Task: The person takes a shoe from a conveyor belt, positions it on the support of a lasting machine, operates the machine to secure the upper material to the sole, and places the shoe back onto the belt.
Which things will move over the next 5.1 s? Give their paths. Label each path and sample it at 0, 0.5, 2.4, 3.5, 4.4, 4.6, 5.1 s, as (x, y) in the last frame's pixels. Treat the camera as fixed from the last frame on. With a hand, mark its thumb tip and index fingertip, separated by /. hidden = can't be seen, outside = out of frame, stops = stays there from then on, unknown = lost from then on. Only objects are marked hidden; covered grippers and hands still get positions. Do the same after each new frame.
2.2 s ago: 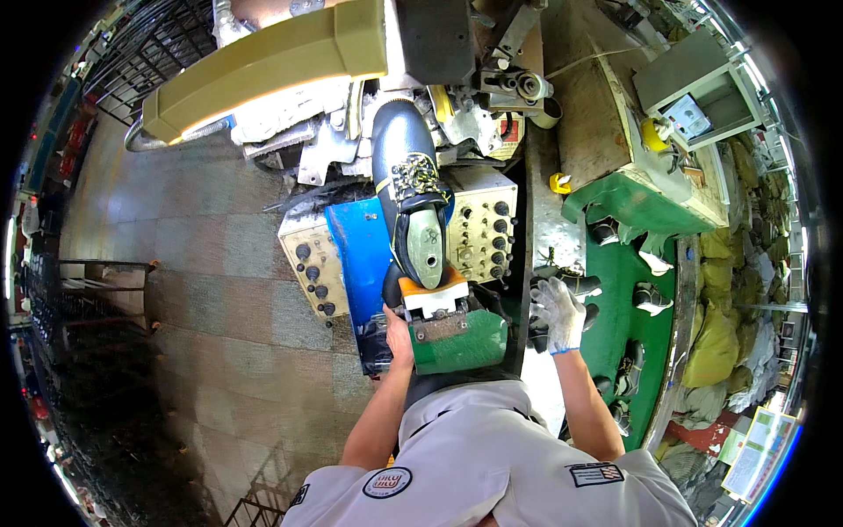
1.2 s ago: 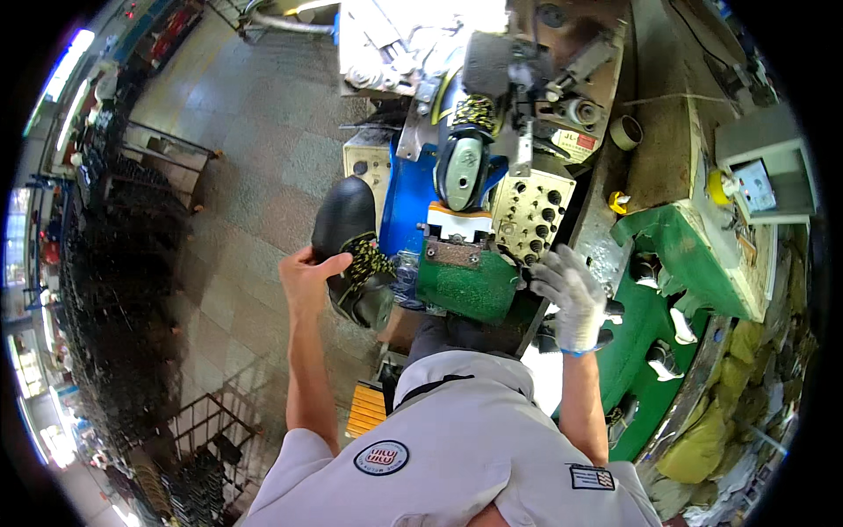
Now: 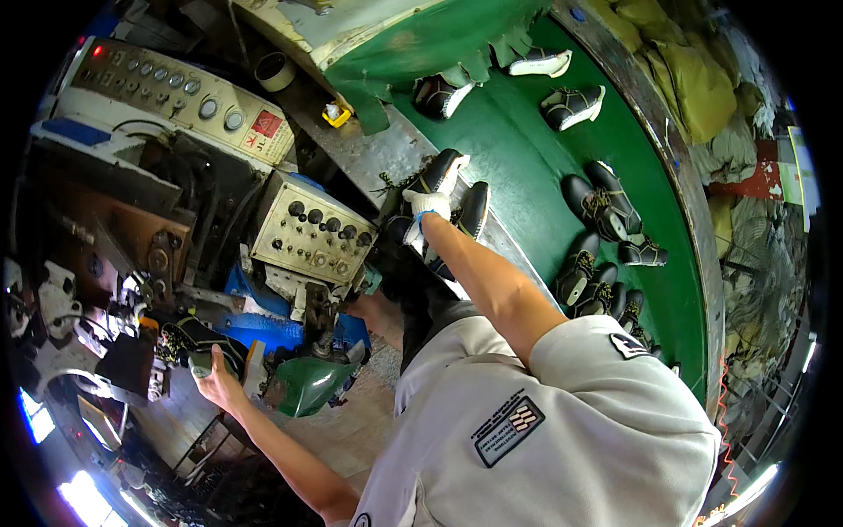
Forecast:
black shoe with yellow laces: (200, 348) (247, 352) hidden hidden hidden hidden hidden
black shoe with yellow laces: (429, 191) (316, 232) (233, 376) (261, 422) (205, 418) (204, 389) (190, 350)
left hand: (214, 347)/(206, 350) (250, 362)/(248, 361) (232, 343)/(253, 364) (236, 365)/(239, 371) (192, 396)/(191, 358) (193, 361)/(199, 358) (187, 349)/(184, 338)
right hand: (405, 195)/(439, 204) (361, 257)/(378, 199) (309, 318)/(262, 291) (342, 379)/(274, 344) (259, 393)/(247, 354) (224, 332)/(222, 347) (200, 313)/(201, 298)

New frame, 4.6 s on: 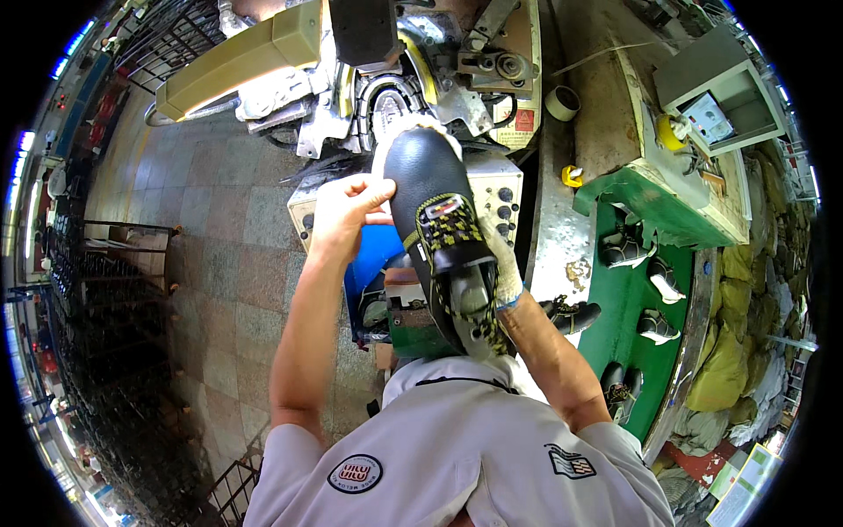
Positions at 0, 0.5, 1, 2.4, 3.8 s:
black shoe with yellow laces: (441, 231) (410, 183) (399, 176) (397, 168) (405, 174)
left hand: (393, 184)/(391, 189) (363, 163)/(358, 152) (364, 165)/(384, 171) (360, 156)/(387, 162) (367, 169)/(399, 171)
right hand: (482, 216)/(438, 216) (443, 168)/(431, 155) (428, 154)/(427, 142) (422, 150)/(414, 147) (429, 153)/(418, 168)

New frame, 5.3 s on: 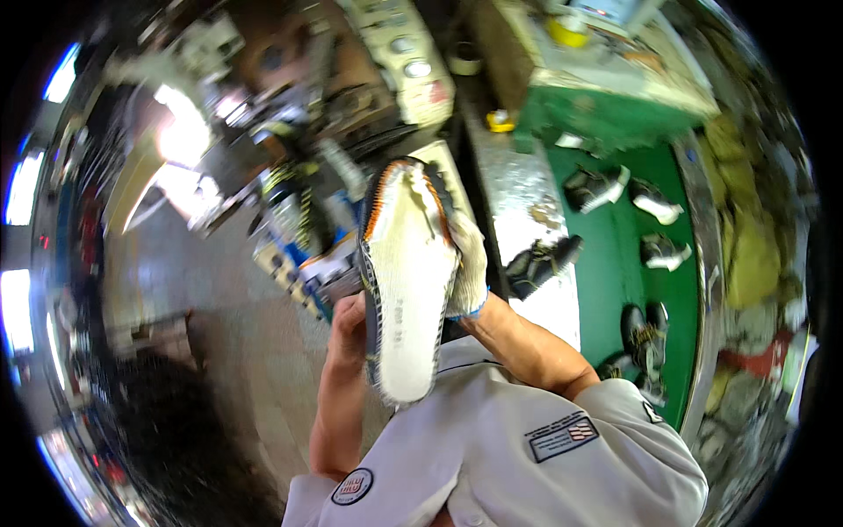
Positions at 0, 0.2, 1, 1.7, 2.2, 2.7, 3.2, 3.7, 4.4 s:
black shoe with yellow laces: (407, 277) (523, 253) (613, 334) stops
black shoe with yellow laces: (665, 250) (665, 250) (666, 254) (607, 237) (387, 209) (304, 183) (300, 180) (302, 182) (303, 195)
left hand: (351, 296)/(377, 290) (304, 246)/(305, 240) (271, 224)/(261, 228) (373, 212)/(366, 200) (351, 199)/(348, 194) (286, 198)/(283, 191) (287, 194)/(312, 188) (292, 192)/(316, 183) (389, 303)/(386, 292)
right hand: (457, 213)/(405, 212) (557, 220)/(538, 216) (649, 256)/(649, 274) (618, 256)/(596, 235) (417, 200)/(400, 197) (329, 165)/(323, 167) (330, 164)/(323, 169) (333, 165)/(326, 175) (444, 188)/(436, 188)

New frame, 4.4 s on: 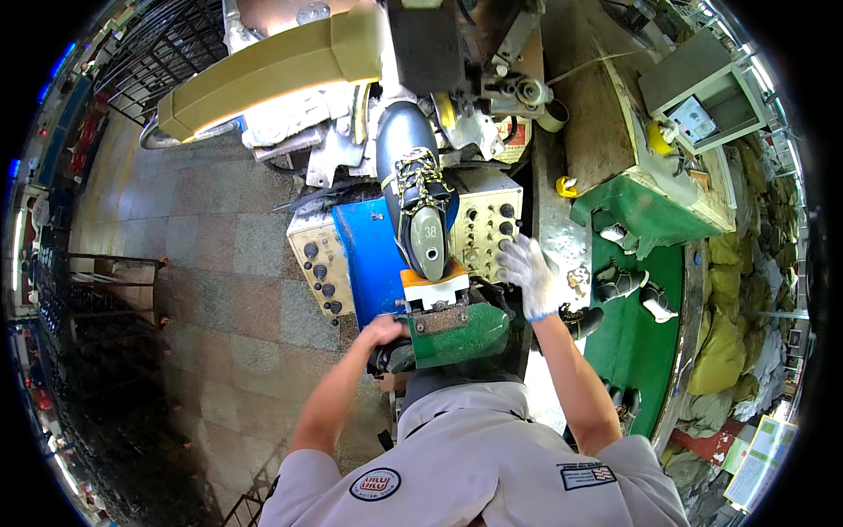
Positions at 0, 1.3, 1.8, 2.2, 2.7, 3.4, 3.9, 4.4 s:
black shoe with yellow laces: hidden (569, 331) (607, 363) stops
black shoe with yellow laces: (619, 282) (619, 282) (619, 282) (612, 285) (625, 282) (441, 219) (415, 192) (414, 191)
left hand: (409, 328)/(404, 315) (628, 309)/(621, 308) (561, 318)/(552, 311) (540, 325)/(531, 319) (528, 290)/(518, 281) (395, 217)/(368, 200) (376, 188)/(400, 191) (379, 192)/(404, 193)
right hand: (534, 242)/(516, 236) (641, 332)/(622, 303) (618, 313)/(627, 322) (603, 282)/(603, 286) (632, 308)/(609, 285) (467, 208)/(446, 196) (441, 177)/(421, 180) (440, 182)/(422, 193)

